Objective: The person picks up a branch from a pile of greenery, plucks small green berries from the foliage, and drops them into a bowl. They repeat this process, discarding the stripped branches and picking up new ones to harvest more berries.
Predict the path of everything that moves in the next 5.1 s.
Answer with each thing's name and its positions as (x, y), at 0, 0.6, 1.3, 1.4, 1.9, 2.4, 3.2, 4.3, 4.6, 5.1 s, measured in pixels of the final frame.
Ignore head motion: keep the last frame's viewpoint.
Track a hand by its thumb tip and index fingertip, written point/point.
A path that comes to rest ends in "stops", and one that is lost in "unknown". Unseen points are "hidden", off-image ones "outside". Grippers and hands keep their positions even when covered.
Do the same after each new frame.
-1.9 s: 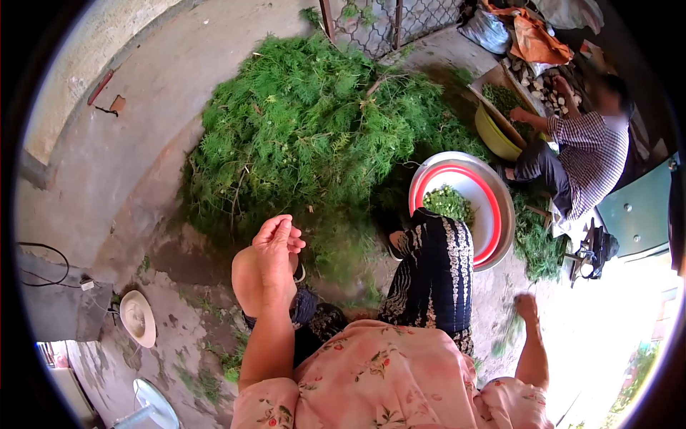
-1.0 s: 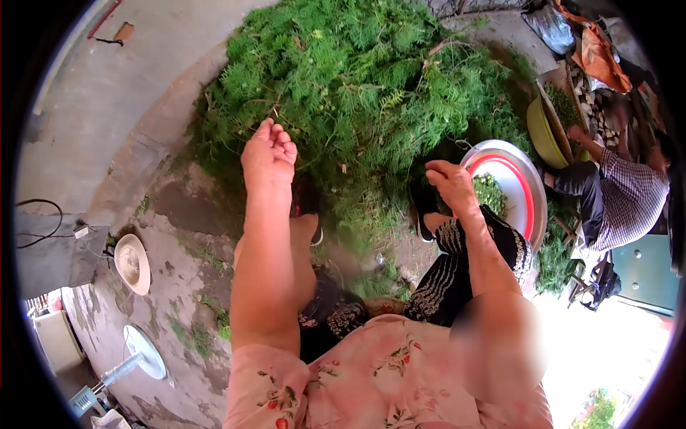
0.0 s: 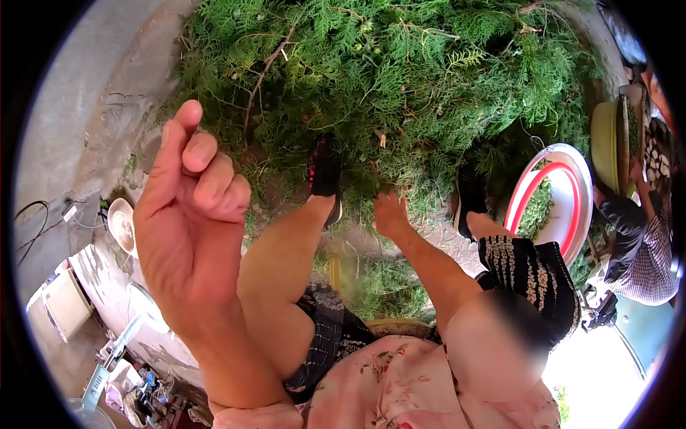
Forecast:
left hand: (170, 133)/(196, 106) (164, 150)/(191, 119) (168, 147)/(203, 114) (169, 150)/(205, 116) (169, 153)/(203, 114) (191, 139)/(227, 108) (209, 126)/(243, 97) (218, 127)/(261, 97) (215, 122)/(247, 97) (217, 122)/(246, 96)
right hand: (377, 225)/(377, 205) (360, 225)/(356, 204) (379, 209)/(373, 202) (374, 214)/(372, 207) (375, 251)/(376, 246) (384, 246)/(385, 241) (381, 186)/(381, 181) (405, 204)/(402, 196) (509, 165)/(509, 157) (434, 173)/(439, 153)

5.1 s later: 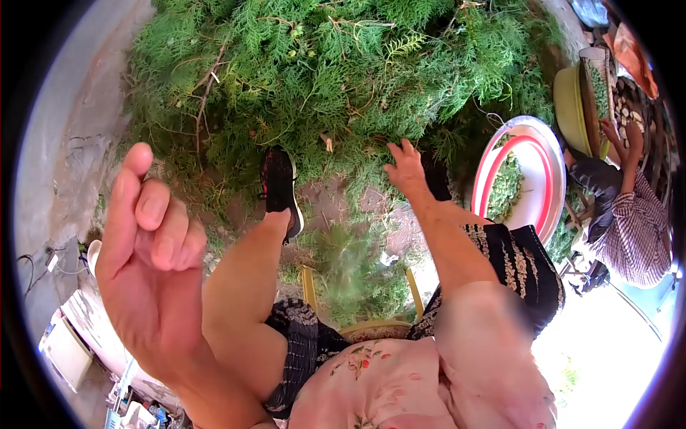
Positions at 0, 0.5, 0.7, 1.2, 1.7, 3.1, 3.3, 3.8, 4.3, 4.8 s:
left hand: (124, 179)/(145, 147) (137, 173)/(164, 136) (140, 164)/(169, 131) (145, 168)/(183, 129) (157, 159)/(199, 124) (139, 178)/(178, 138) (140, 178)/(179, 138) (138, 177)/(171, 138) (147, 162)/(181, 127) (159, 153)/(192, 119)
right hand: (388, 168)/(391, 147) (366, 213)/(365, 200) (346, 191)/(344, 177) (397, 225)/(400, 218) (354, 226)/(348, 221) (327, 252)/(327, 251) (353, 229)/(356, 230) (343, 223)/(345, 219) (338, 224)/(337, 222) (344, 221)/(340, 218)

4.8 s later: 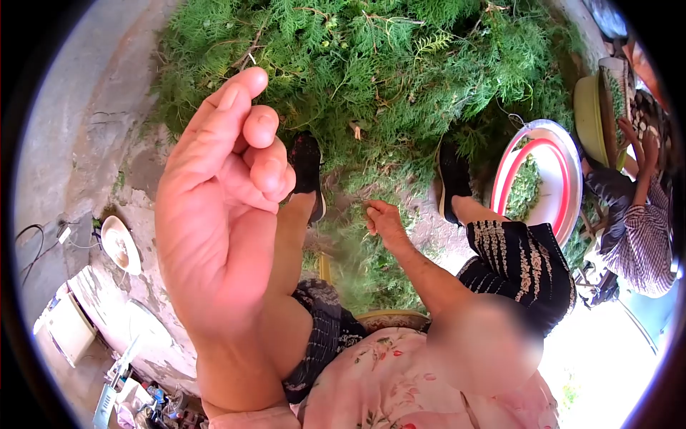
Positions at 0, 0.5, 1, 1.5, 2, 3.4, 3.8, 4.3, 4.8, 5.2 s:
left hand: (223, 96)/(256, 74) (246, 77)/(273, 62) (278, 72)/(300, 60) (265, 76)/(292, 62) (281, 79)/(315, 66) (290, 74)/(322, 61) (266, 83)/(303, 66) (273, 85)/(316, 69) stops
right hand: (367, 208)/(363, 206) (394, 199)/(394, 197) (528, 176)/(532, 169) (430, 152)/(429, 142) (396, 194)/(388, 182) (376, 214)/(375, 214) (397, 203)/(396, 198) (393, 208)/(399, 199) (397, 204)/(397, 196) (390, 210)/(396, 204)

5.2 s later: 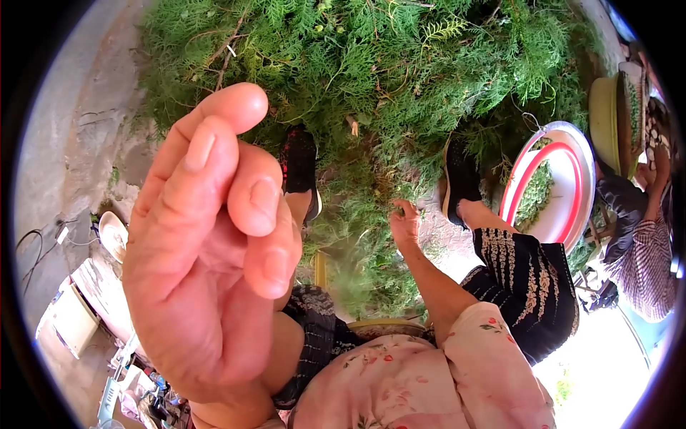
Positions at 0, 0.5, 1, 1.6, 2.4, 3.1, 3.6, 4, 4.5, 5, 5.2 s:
small green berries: (399, 210) (401, 195) (426, 157) (391, 158) hidden hidden hidden hidden hidden hidden hidden
left hand: (191, 133)/(257, 89) (186, 133)/(248, 95) (199, 124)/(255, 94) (201, 124)/(257, 98) (160, 135)/(211, 97) (148, 157)/(202, 110) (131, 169)/(172, 130) (128, 176)/(160, 140) (129, 172)/(167, 134) (151, 148)/(192, 108) (142, 153)/(183, 111)
right hand: (390, 208)/(396, 203) (394, 194)/(398, 191) (420, 154)/(424, 154) (387, 160)/(390, 153) (542, 170)/(558, 171) (349, 216)/(344, 208) (377, 174)/(380, 165) (363, 162)/(362, 154) (360, 172)/(359, 166) (502, 160)/(506, 153) (559, 185)/(567, 184)

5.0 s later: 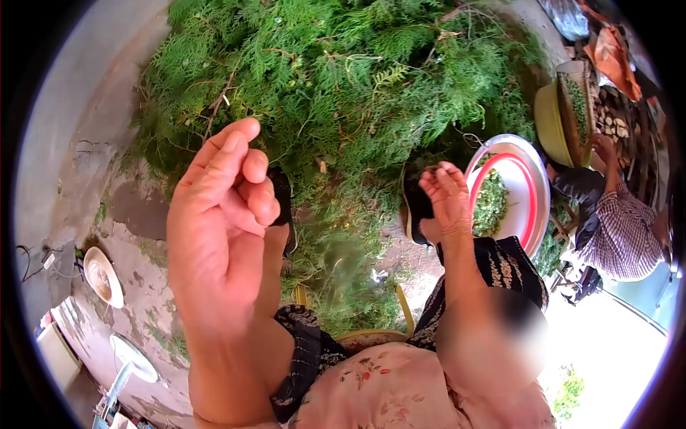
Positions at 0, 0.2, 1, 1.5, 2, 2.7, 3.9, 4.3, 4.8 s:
clump of loose cypress sprigs: hidden hidden (323, 234) (323, 234) (323, 234) (323, 234) (323, 234) (326, 235) (363, 304)
left hand: (229, 140)/(251, 126) (226, 141)/(247, 126) (164, 169)/(194, 145) (169, 168)/(197, 143) (186, 157)/(210, 137) (166, 184)/(187, 161) (164, 181)/(191, 156) (172, 175)/(200, 152) (187, 165)/(216, 142)
right hand: (444, 172)/(446, 167) (503, 185)/(511, 184) (345, 223)/(344, 216) (341, 226)/(338, 223) (470, 174)/(476, 166) (340, 217)/(343, 207) (347, 275)/(342, 273) (352, 227)/(347, 209) (365, 332)/(364, 330)

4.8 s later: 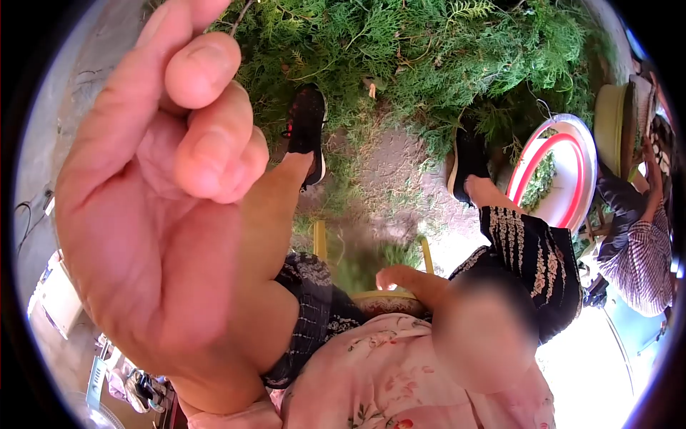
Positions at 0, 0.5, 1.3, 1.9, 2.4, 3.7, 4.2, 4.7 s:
clump of loose cypress sprigs: (388, 257) (383, 271) stops
left hand: (148, 45)/(222, 1) (173, 15)/outside (135, 38)/(194, 1) (112, 67)/(163, 24) (118, 70)/(169, 26) (165, 38)/(237, 1) (151, 45)/(230, 2) (155, 39)/outside
right hand: (380, 284)/(379, 281) (413, 135)/(426, 112) (369, 172)/(363, 144) (373, 177)/(364, 162) (352, 139)/(344, 128) (389, 174)/(388, 166) (396, 156)/(397, 148) (435, 136)/(437, 130)

